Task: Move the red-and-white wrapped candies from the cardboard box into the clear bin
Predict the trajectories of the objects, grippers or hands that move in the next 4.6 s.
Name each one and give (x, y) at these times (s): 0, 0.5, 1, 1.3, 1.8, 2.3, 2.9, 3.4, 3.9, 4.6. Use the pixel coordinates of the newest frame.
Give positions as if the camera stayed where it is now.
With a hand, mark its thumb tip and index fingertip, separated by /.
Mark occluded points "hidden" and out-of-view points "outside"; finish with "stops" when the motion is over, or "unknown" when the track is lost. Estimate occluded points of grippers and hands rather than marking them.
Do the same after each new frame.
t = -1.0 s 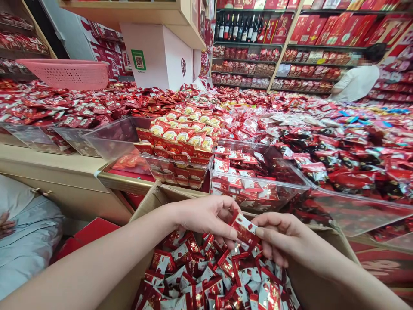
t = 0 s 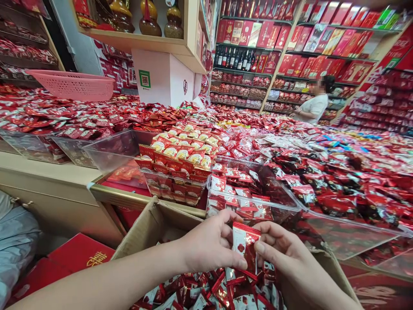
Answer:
red-and-white wrapped candy: (246, 249) (260, 172) (245, 187) (247, 191) hidden hidden hidden hidden hidden hidden
left hand: (250, 274)/(244, 228) (252, 307)/(249, 275) outside/(248, 295) outside/(245, 299) outside/(231, 301) outside/(230, 297) outside/(217, 294) (246, 242)/(252, 245) (241, 193)/(238, 190) (241, 191)/(242, 189)
right hand: (254, 242)/(252, 239) (266, 168)/(268, 166) (238, 187)/(237, 185) (249, 195)/(249, 194) (249, 204)/(245, 200) (249, 194)/(250, 195) (264, 183)/(258, 185) (265, 187)/(260, 186) (255, 185)/(260, 184) (255, 186)/(259, 186)

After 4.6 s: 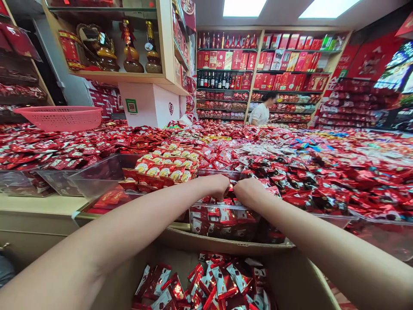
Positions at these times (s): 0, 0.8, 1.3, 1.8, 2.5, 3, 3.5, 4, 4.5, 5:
red-and-white wrapped candy: hidden hidden hidden hidden hidden (211, 268) (220, 237) (209, 246) (212, 243) (211, 259)
left hand: (221, 201)/(223, 199) (217, 210)/(219, 204) (205, 198)/(207, 194) (220, 194)/(219, 191) (199, 297)/(198, 289) (217, 301)/(212, 302) (218, 244)/(221, 245) (214, 264)/(222, 226) (211, 253)/(219, 218) (206, 285)/(208, 254)
right hand: (234, 194)/(239, 194) (238, 187)/(238, 190) (228, 201)/(232, 198) (229, 201)/(229, 201) (218, 305)/(213, 305) (220, 257)/(225, 267) (231, 231)/(231, 227) (221, 252)/(216, 247) (219, 244)/(223, 244) (209, 270)/(217, 257)

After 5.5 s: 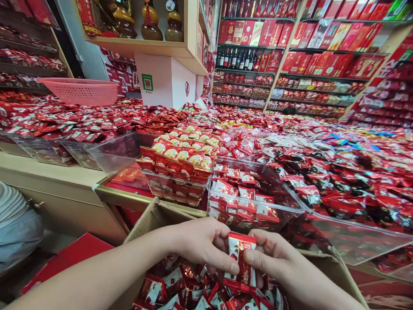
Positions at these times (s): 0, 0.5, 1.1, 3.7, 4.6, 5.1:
red-and-white wrapped candy: (241, 261) (240, 257) (238, 250) (236, 253) (249, 174) (265, 193)
left hand: (239, 278)/(237, 268) (240, 270)/(247, 275) (242, 238)/(246, 262) (242, 271)/(224, 269) (252, 182)/(254, 163) (271, 207)/(267, 186)
right hand: (243, 259)/(245, 260) (250, 241)/(247, 250) (246, 246)/(240, 239) unknown

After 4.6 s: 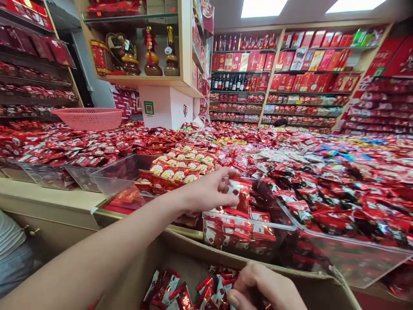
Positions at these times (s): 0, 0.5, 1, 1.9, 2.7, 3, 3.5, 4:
red-and-white wrapped candy: (239, 194) (261, 211) hidden hidden hidden hidden hidden hidden
red-and-white wrapped candy: hidden hidden hidden hidden (232, 292) (236, 273) (234, 291) (233, 275)
left hand: (241, 202)/(244, 182) (267, 225)/(264, 203) (267, 237)/(267, 207) outside outside (237, 286)/(235, 276) (234, 304)/(228, 281) (236, 292)/(229, 264)

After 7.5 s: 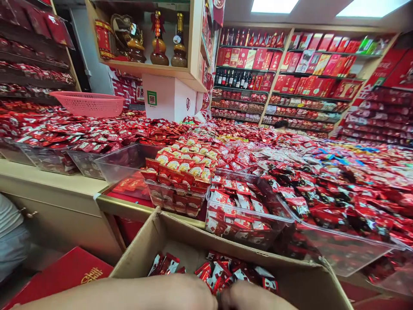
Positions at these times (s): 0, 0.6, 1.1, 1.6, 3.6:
red-and-white wrapped candy: hidden (236, 264) (235, 246) (267, 209) hidden
right hand: outside/(224, 309) (242, 245)/(248, 259) (247, 261)/(240, 232) (268, 222)/(261, 205) (231, 305)/(232, 309)

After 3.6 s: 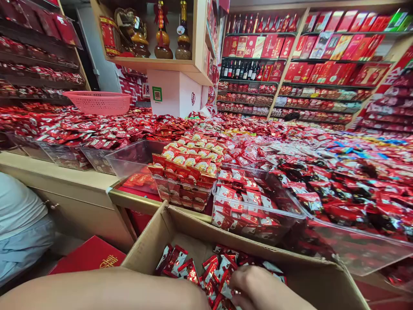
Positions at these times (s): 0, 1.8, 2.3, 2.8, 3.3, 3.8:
red-and-white wrapped candy: hidden hidden hidden hidden (231, 281) (243, 269)
left hand: outside (270, 197)/(268, 188) (281, 212)/(271, 199) (260, 275)/(243, 276) (227, 304)/(231, 286) (243, 262)/(243, 253)

